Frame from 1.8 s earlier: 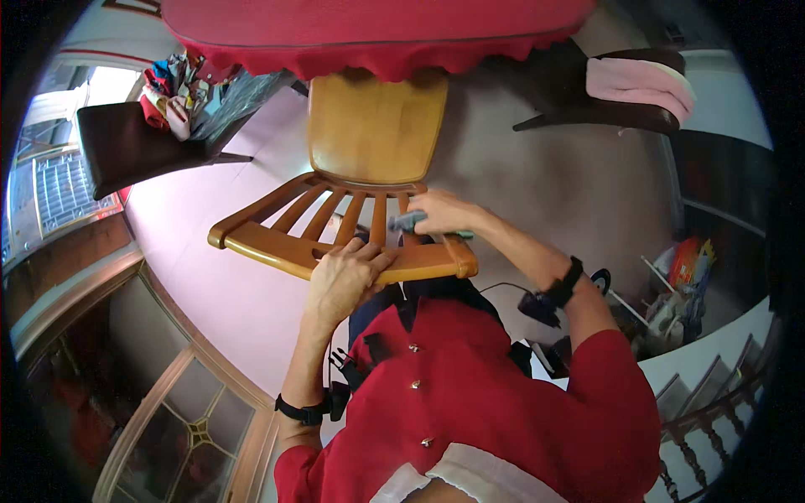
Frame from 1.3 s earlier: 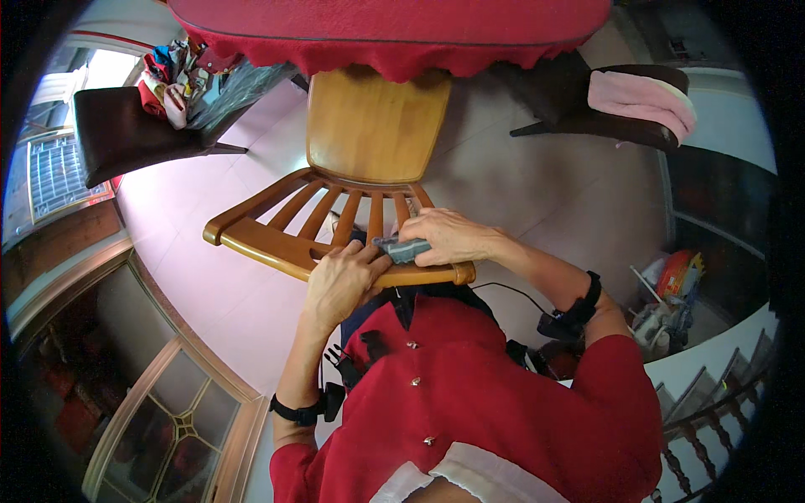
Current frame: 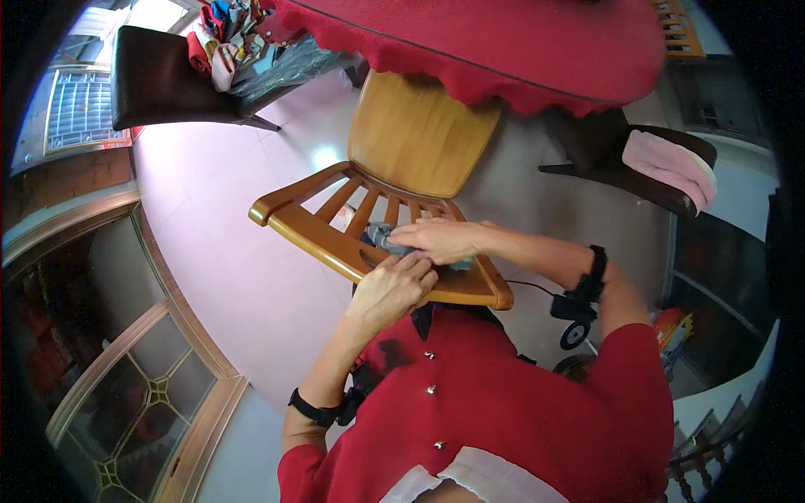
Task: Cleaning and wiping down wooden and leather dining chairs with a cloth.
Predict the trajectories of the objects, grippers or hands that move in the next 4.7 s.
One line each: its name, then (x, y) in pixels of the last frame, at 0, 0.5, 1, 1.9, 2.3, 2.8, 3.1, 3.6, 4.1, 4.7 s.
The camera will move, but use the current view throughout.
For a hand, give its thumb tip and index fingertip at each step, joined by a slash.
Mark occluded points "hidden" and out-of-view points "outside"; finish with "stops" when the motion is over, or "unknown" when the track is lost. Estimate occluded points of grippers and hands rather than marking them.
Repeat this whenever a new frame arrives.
grey striped cloth: (392, 239) (402, 210) (355, 206) (344, 203) (289, 195) (311, 168) (325, 205) (347, 179) (279, 149) (254, 203)
left hand: (424, 290)/(425, 279) (424, 292)/(427, 276) (425, 289)/(428, 278) (444, 293)/(442, 287) (381, 252)/(375, 245) (332, 200)/(329, 194) (330, 194)/(332, 187) (323, 174)/(326, 176) (256, 144)/(270, 133) (235, 208)/(247, 181)
right hand: (410, 255)/(394, 242) (399, 213)/(390, 208) (362, 209)/(358, 207) (332, 200)/(327, 186) (303, 206)/(285, 186) (324, 178)/(314, 167) (327, 195)/(317, 187) (332, 159)/(325, 155) (255, 173)/(249, 132) (261, 231)/(245, 160)

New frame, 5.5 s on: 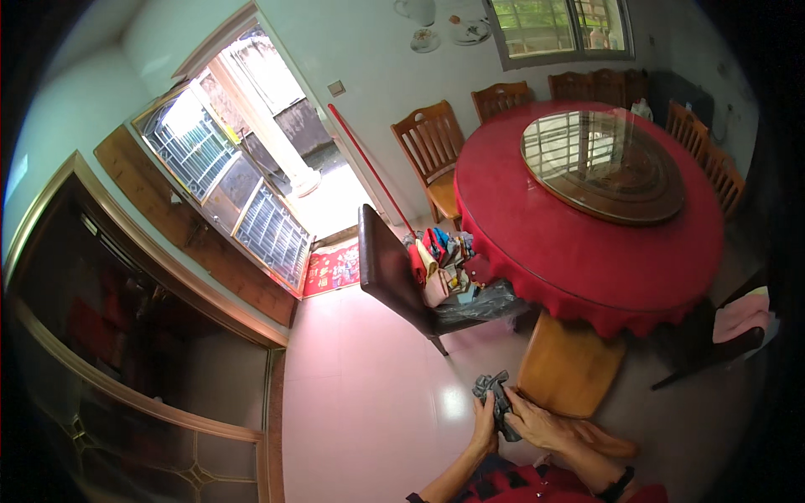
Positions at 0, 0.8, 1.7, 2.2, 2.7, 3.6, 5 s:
grey striped cloth: (497, 402) (496, 397) (522, 396) (512, 387) (520, 395) (506, 399) (575, 440)
left hand: (489, 392)/(487, 387) (498, 405)/(504, 397) (511, 390)/(516, 387) (519, 398)/(512, 388) (512, 394)/(511, 392) (513, 405)/(501, 401) (568, 436)/(565, 418)
right hand: (510, 417)/(514, 390) (518, 442)/(520, 413) (541, 426)/(540, 404) (552, 417)/(546, 396) (540, 422)/(538, 401) (612, 420)/(607, 418) (603, 442)/(602, 418)

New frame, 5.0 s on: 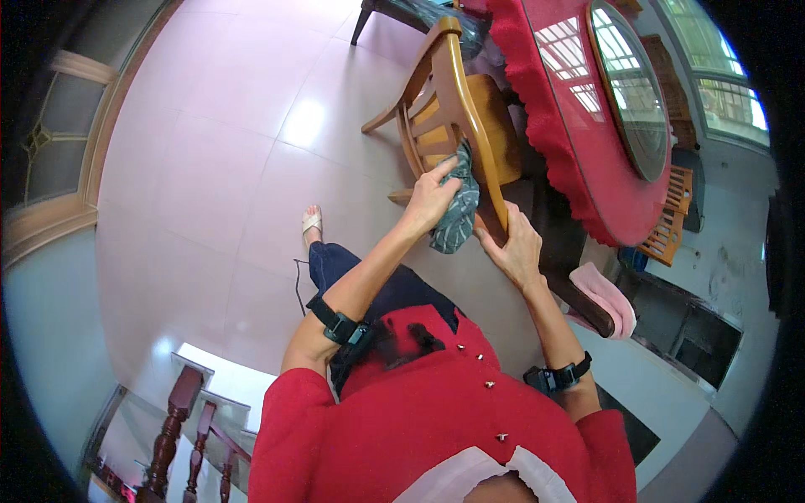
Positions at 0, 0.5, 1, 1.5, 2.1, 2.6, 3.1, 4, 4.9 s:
grey striped cloth: (458, 201) (421, 162) (445, 161) (485, 237) (451, 140) (487, 221) (471, 211) (470, 194) (471, 191)
left hand: (459, 185)/(464, 168) (422, 168)/(411, 148) (444, 147)/(442, 128) (484, 243)/(479, 231) (445, 140)/(431, 132) (481, 223)/(469, 215) (466, 209)/(457, 198) (478, 209)/(465, 192) (476, 202)/(463, 186)
right hand: (485, 231)/(504, 204) (480, 216)/(503, 179) (489, 201)/(501, 172) (519, 186)/(503, 170) (520, 187)/(503, 173) (521, 191)/(508, 179) (521, 194)/(512, 181) (514, 209)/(519, 189) (510, 218)/(518, 195)

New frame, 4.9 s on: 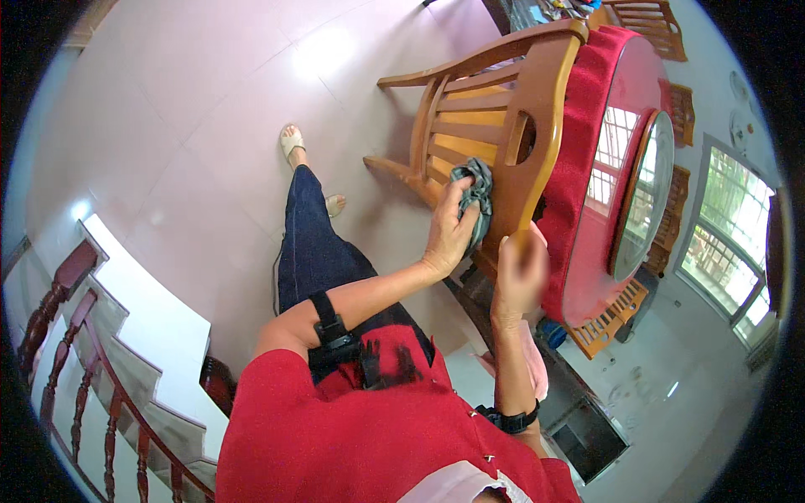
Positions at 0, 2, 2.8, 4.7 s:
grey striped cloth: (475, 191) (433, 71) (443, 97) (451, 165)
left hand: (475, 204)/(469, 181) (416, 77)/(430, 61) (441, 95)/(454, 91) (440, 162)/(454, 167)
right hand: (509, 239)/(526, 221) (477, 318)/(481, 342) (488, 277)/(501, 269) (489, 280)/(502, 272)

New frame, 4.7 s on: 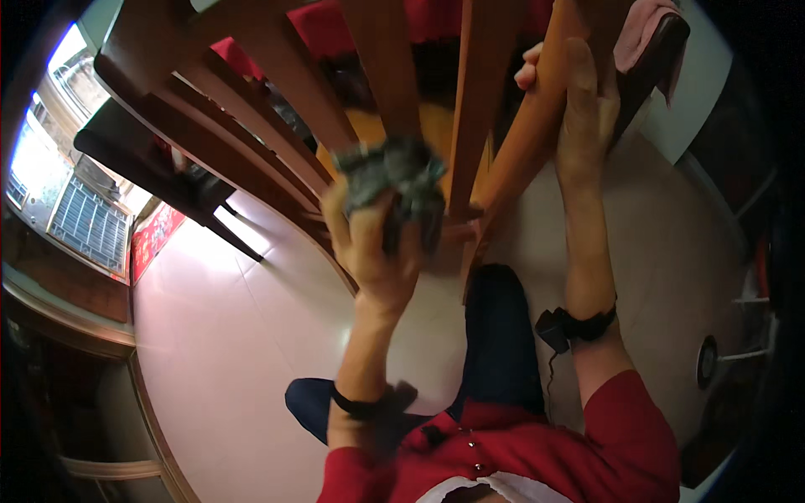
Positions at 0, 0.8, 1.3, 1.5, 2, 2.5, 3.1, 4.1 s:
grey striped cloth: (395, 189) (450, 187) (480, 189) (475, 210) (487, 248) (493, 275) (487, 202) (448, 207)
left hand: (399, 209)/(392, 181) (450, 210)/(443, 180) (481, 204)/(480, 177) (479, 223)/(471, 197) (493, 210)/(468, 200) (503, 271)/(489, 251) (495, 199)/(481, 167) (455, 207)/(438, 186)
right hand: (582, 42)/(551, 38) (573, 20)/(546, 16) (578, 17)/outside (567, 8)/outside outside outside outside outside

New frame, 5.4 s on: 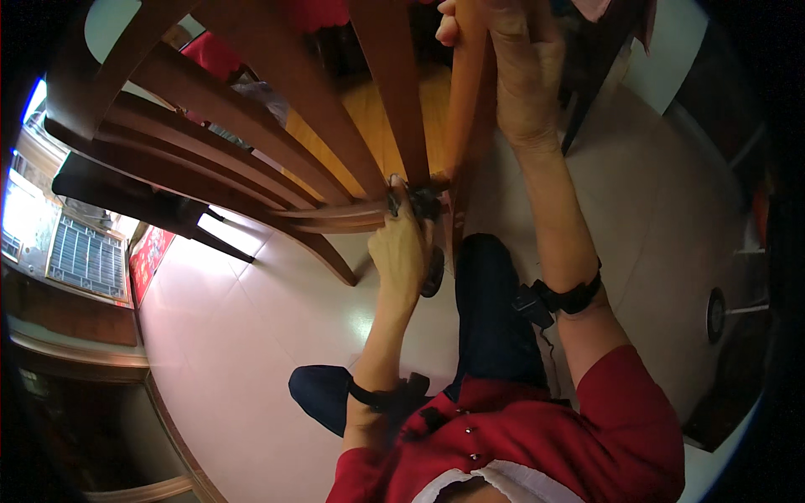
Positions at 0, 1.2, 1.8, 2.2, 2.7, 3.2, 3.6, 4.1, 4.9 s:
grey striped cloth: (418, 207) (451, 203) (459, 200) (457, 219) (402, 262) (371, 278) (371, 266) (391, 304) (372, 288)
left hand: (425, 220)/(392, 178) (456, 210)/(419, 162) (462, 204)/(430, 155) (459, 237)/(439, 183) (370, 244)/(371, 214) (305, 275)/(308, 261) (348, 282)/(340, 266) (365, 291)/(362, 272) (383, 287)/(350, 281)
right hand: outside outside outside (488, 20)/outside (408, 263)/(416, 228) (420, 226)/(427, 227) (361, 252)/(353, 233) (344, 281)/(337, 262) (368, 310)/(355, 266)

